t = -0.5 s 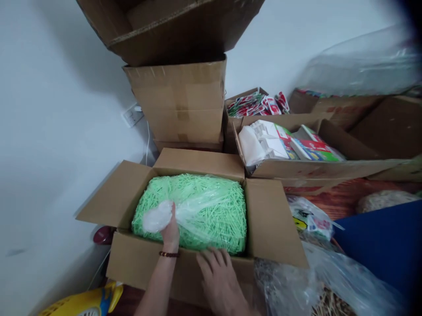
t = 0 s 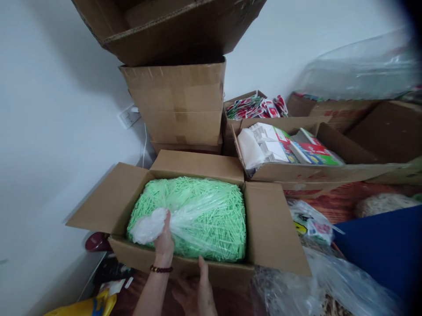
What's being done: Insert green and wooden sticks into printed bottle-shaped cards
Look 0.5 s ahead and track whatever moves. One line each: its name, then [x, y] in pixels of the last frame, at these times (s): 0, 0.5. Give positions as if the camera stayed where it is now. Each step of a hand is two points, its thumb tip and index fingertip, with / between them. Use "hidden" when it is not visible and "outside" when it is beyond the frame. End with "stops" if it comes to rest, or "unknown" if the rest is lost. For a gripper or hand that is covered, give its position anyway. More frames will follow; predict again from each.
clear plastic bag of green sticks: [188, 218] [195, 223]
open cardboard box for green sticks: [187, 224] [196, 227]
right hand: [204, 257]/[192, 267] [198, 260]/[199, 258]

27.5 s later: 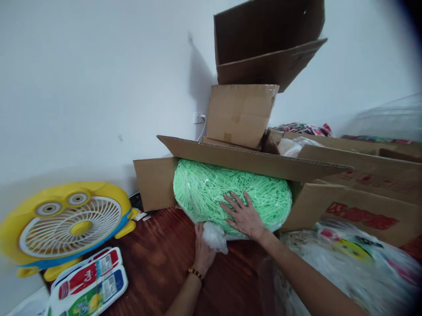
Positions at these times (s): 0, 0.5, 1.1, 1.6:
left hand: [220, 236]/[215, 227] [218, 235]/[217, 229] [214, 244]/[211, 239] [206, 247]/[210, 245]
right hand: [226, 220]/[220, 204] [202, 214]/[197, 197] stops

